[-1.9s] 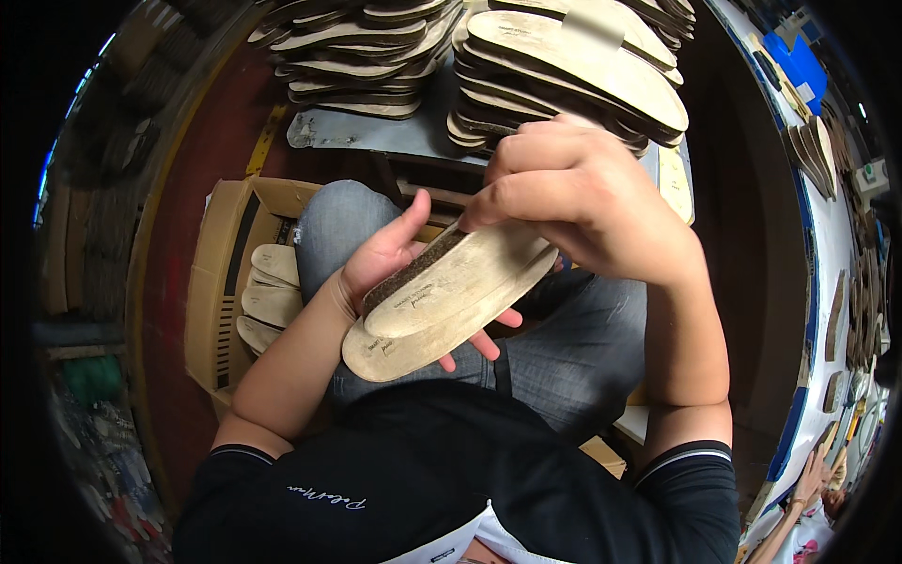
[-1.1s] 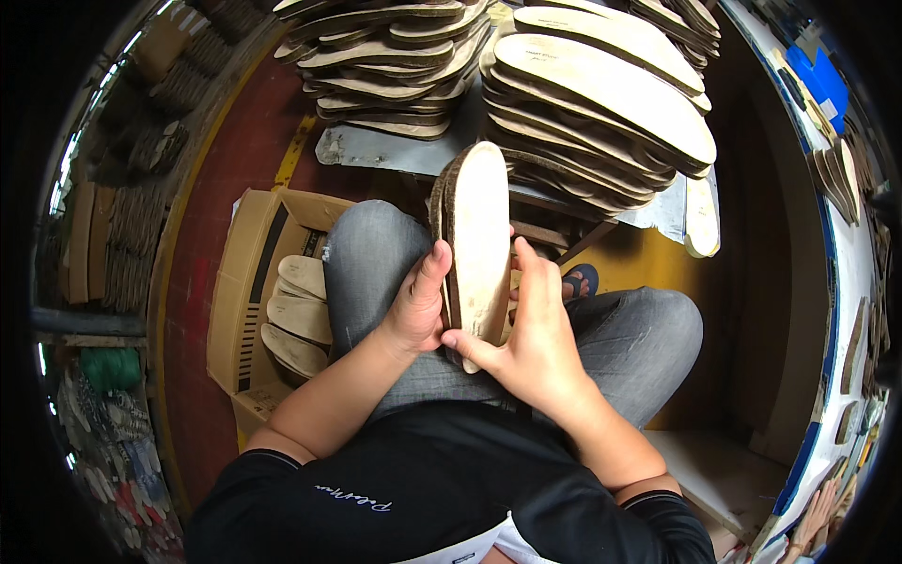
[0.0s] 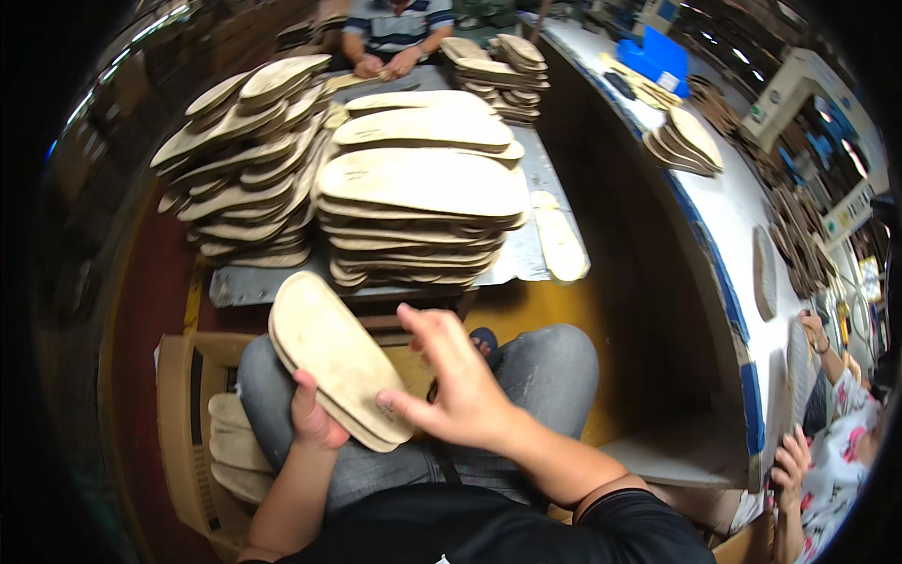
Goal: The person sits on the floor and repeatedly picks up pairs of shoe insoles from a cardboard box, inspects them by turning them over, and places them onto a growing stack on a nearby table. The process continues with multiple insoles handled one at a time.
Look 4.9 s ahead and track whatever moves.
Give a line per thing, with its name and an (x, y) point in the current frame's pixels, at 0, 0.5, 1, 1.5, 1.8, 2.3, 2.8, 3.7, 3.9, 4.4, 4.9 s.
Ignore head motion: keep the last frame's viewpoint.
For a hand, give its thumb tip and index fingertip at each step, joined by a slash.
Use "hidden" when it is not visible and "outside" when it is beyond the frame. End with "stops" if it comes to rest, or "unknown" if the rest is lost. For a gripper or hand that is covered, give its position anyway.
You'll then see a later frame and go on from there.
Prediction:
beige cork insole: (321, 381) (327, 383) (327, 383) (330, 386) (331, 386) (332, 386) (303, 401) (322, 451) (276, 456) (189, 476) (221, 530)
beige cork insole: (340, 358) (349, 361) (352, 362) (357, 363) (357, 364) (357, 366) (335, 371) (366, 444) (325, 438) (204, 423) (220, 436)
beige cork insole: (696, 137) (677, 129) (699, 146) (706, 160) (730, 167) (718, 196) (706, 156) (413, 444) (375, 428) (247, 381) (214, 432)
left hand: (292, 373)/(336, 334) (307, 371)/(348, 336) (309, 367)/(346, 339) (316, 367)/(350, 338) unknown
right hand: (391, 388)/(408, 304) (675, 98)/(716, 125) (681, 116)/(696, 121) (692, 146)/(704, 144) (736, 174)/(736, 173) (712, 225)/(735, 205) (680, 253)/(716, 191) (414, 402)/(386, 381) (371, 411)/(356, 366) (255, 394)/(256, 362) (215, 441)/(213, 434)

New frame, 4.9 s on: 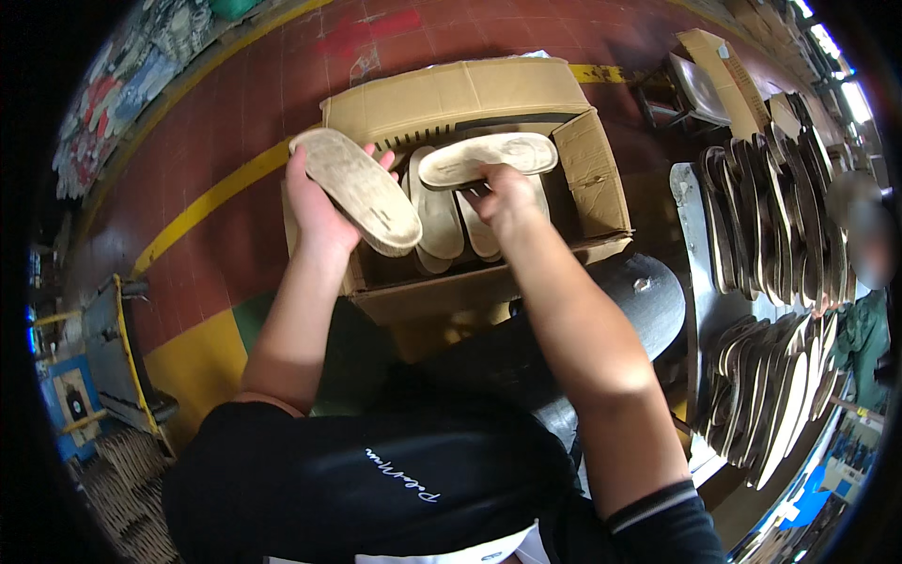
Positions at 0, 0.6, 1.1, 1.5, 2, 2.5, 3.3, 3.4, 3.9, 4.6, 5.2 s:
beige cork insole: (358, 192) (477, 225) (673, 329) (668, 355) (607, 353) (457, 187) (473, 192) (495, 198) (486, 211) stops
beige cork insole: (488, 168) (576, 214) (576, 214) (576, 214) (576, 214) hidden hidden hidden hidden hidden hidden
beige cork insole: hidden hidden outside (769, 514) (616, 375) (458, 176) (470, 182) (492, 187) (484, 201) stops
beige cork insole: (783, 418) (783, 418) (783, 418) (783, 418) (783, 418) (783, 418) (783, 418) (783, 418) (786, 406) (716, 442) (674, 457)
beige cork insole: hidden hidden hidden hidden hidden hidden hidden hidden (774, 401) (629, 403) (662, 397)
left hand: (300, 146)/(349, 139) (442, 158)/(480, 160) (669, 221)/(692, 250) (660, 226)/(698, 303) (628, 323)/(633, 332) (470, 173)/(474, 162) (455, 214)/(465, 167) (490, 206)/(498, 161) (706, 448)/(746, 377) (699, 340)/(670, 417) (700, 331)/(648, 409)
right hand: (476, 159)/(478, 151) (610, 233)/(620, 210) (721, 563)/outside (751, 532)/(778, 501) (640, 390)/(653, 336) (641, 421)/(659, 403) (684, 448)/(700, 443) (734, 457)/(769, 455) (741, 439)/(779, 433) (680, 484)/(741, 457) (662, 487)/(707, 449)

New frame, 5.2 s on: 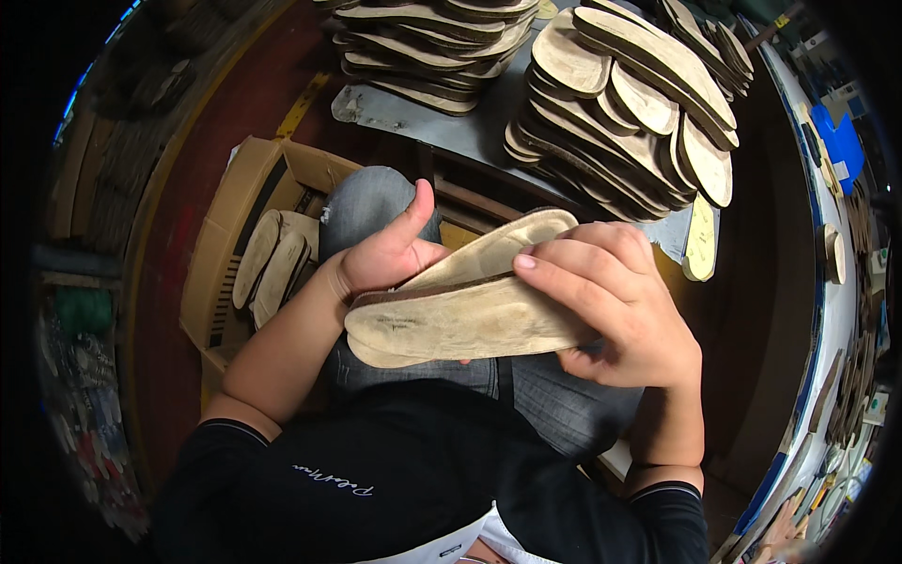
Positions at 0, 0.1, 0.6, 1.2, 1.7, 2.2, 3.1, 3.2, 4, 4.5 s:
beige cork insole: (472, 319) (466, 320) (473, 290) (472, 288) (446, 182) (272, 253) (283, 262) (285, 268) (297, 301) (297, 301)
beige cork insole: (479, 259) (459, 272) (427, 350) (424, 344) (428, 184) (283, 260) (292, 268) hidden hidden hidden
beige cork insole: (657, 63) (657, 63) (657, 63) (657, 63) (657, 63) (657, 63) (657, 63) (659, 55) (474, 160) (575, 242)
beige cork insole: hidden hidden hidden hidden hidden hidden hidden (650, 71) (444, 187) (433, 273)
left hand: (417, 179)/(498, 279) (422, 185)/(506, 298) (412, 179)/(517, 282) (412, 182)/(508, 278) (485, 206)/(484, 175) (280, 253)/(271, 237) (310, 260)/(290, 263) (318, 219)/(302, 217) (411, 160)/(496, 147) (408, 155)/(512, 241)
right hand: (570, 342)/(525, 262) (566, 336)/(511, 259) (569, 311)/(529, 207) (567, 300)/(534, 201) (451, 278)/(522, 213) (495, 262)/(494, 231) (649, 175)/(659, 148) (688, 111)/(716, 63) (480, 278)/(576, 178) (683, 272)/(683, 245)

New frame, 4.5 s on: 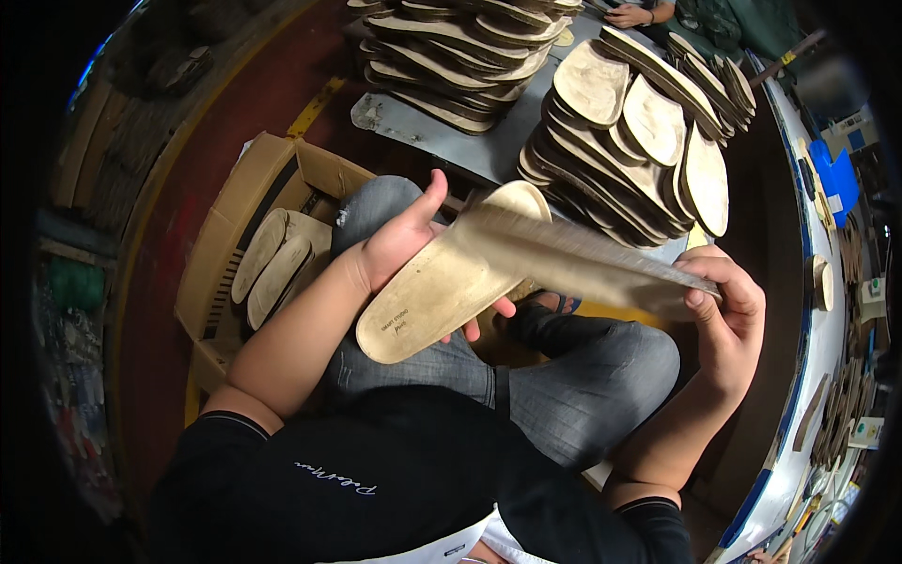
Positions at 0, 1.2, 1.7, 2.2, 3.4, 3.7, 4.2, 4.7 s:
beige cork insole: (585, 261) (482, 205) (272, 212) (282, 277) (272, 276) stops
beige cork insole: (444, 282) (450, 229) (269, 223) (283, 288) hidden hidden hidden hidden
beige cork insole: (665, 78) hidden hidden hidden (666, 70) (650, 30) (561, 185) (475, 308)
beige cork insole: hidden hidden hidden hidden (651, 79) (629, 49) (485, 300) (454, 351)
left hand: (430, 168)/(521, 257) (449, 190)/(484, 176) (248, 203)/(258, 196) (282, 280)/(256, 284) (436, 243)/(432, 190) (502, 238)/(494, 164) (462, 181)/(557, 255) (456, 188)/(532, 256)
right hand: (679, 294)/(679, 269) (530, 256)/(539, 241) (451, 271)/(451, 219) (545, 292)/(549, 266) (662, 104)/(678, 88) (638, 100)/(686, 81) (580, 288)/(634, 173) (549, 339)/(505, 244)

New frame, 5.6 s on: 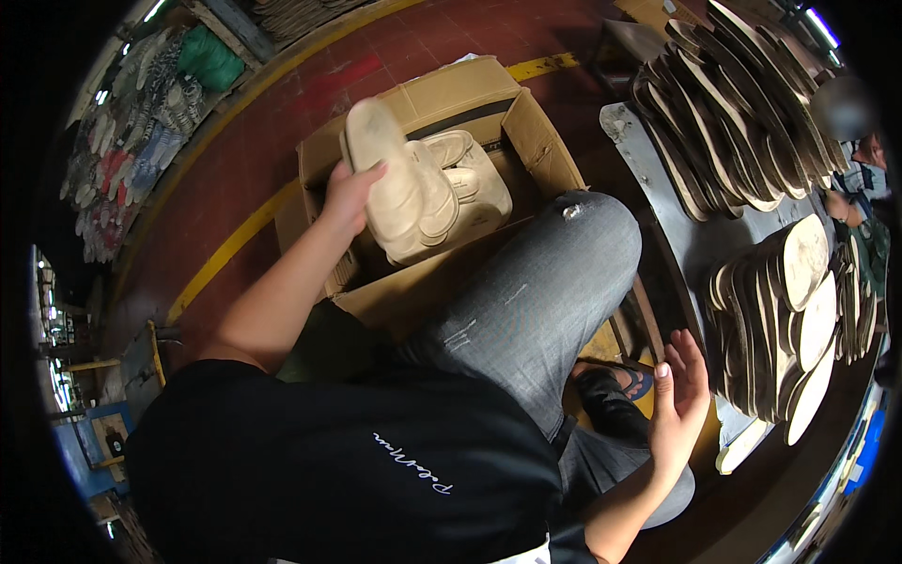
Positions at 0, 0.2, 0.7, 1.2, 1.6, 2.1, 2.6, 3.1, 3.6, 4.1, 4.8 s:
beige cork insole: (385, 172) (366, 220) (377, 214) (373, 209) (400, 220) stops
beige cork insole: (375, 180) (359, 229) (370, 221) (363, 213) hidden hidden hidden hidden hidden hidden hidden
beige cork insole: (810, 392) (810, 392) (810, 392) (810, 392) (808, 379) (803, 376) (801, 406) (740, 390) (666, 401) (680, 381) (578, 293)
beige cork insole: hidden hidden hidden hidden (792, 368) (789, 362) (787, 378) (674, 400) (675, 354) (679, 327) (614, 312)
left hand: (387, 162)/(378, 152) (365, 210)/(356, 205) (377, 205)/(380, 204) (380, 195)/(381, 199) (559, 222)/(558, 166) (663, 410)/(690, 401) (673, 389)/(691, 376) (723, 325)/(730, 361) (648, 401)/(663, 388) (665, 383)/(670, 371) (596, 279)/(623, 299)
right hand: (660, 365)/(684, 334) (652, 373)/(674, 346) (619, 384)/(646, 357) (752, 385)/(759, 377) (794, 385)/(790, 399) (799, 376)/(798, 382) (795, 421)/(798, 410) (728, 450)/(747, 432) (692, 400)/(736, 373) (682, 388)/(687, 381) (592, 318)/(715, 252)

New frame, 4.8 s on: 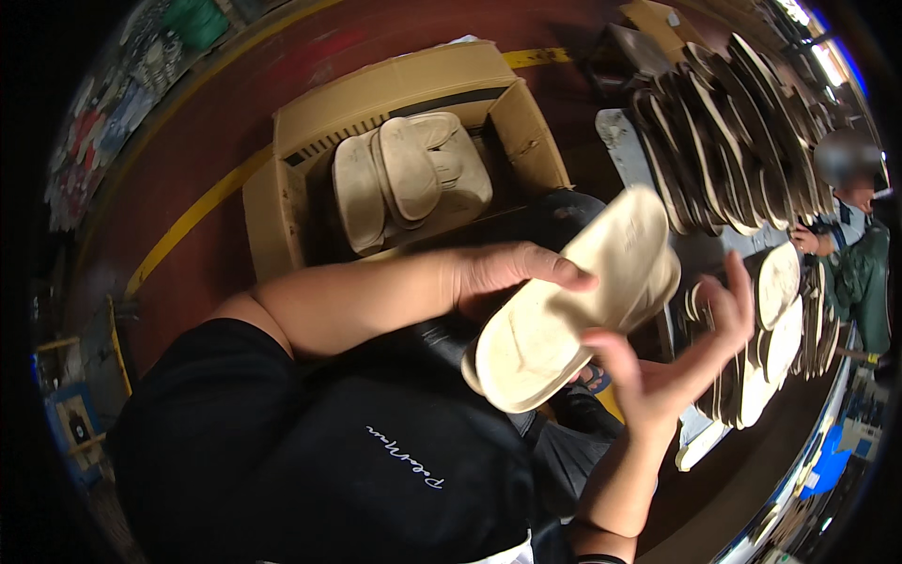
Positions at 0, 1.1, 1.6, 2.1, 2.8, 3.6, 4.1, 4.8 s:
beige cork insole: (571, 299) (456, 156) stops
beige cork insole: (599, 317) (446, 163) (445, 164) hidden hidden hidden hidden hidden
beige cork insole: (785, 339) (785, 339) (772, 322) (783, 396) (646, 423) (640, 395) (635, 290) (374, 146)
beige cork insole: hidden hidden (743, 321) (756, 386) (610, 358) (632, 314) (599, 304) (350, 159)
left hand: (588, 286)/(605, 304) (423, 172)/(459, 157) (492, 178)/(515, 151) (674, 343)/(701, 297) (661, 307)/(637, 390) (656, 243)/(676, 313) (656, 296)/(661, 290) (378, 136)/(380, 124)
right hand: (588, 328)/(711, 278) (641, 398)/(648, 396) (778, 327)/(783, 353) (780, 414)/(781, 397) (653, 468)/(678, 442) (691, 416)/(690, 418) (641, 349)/(643, 344) (639, 364)/(635, 356)

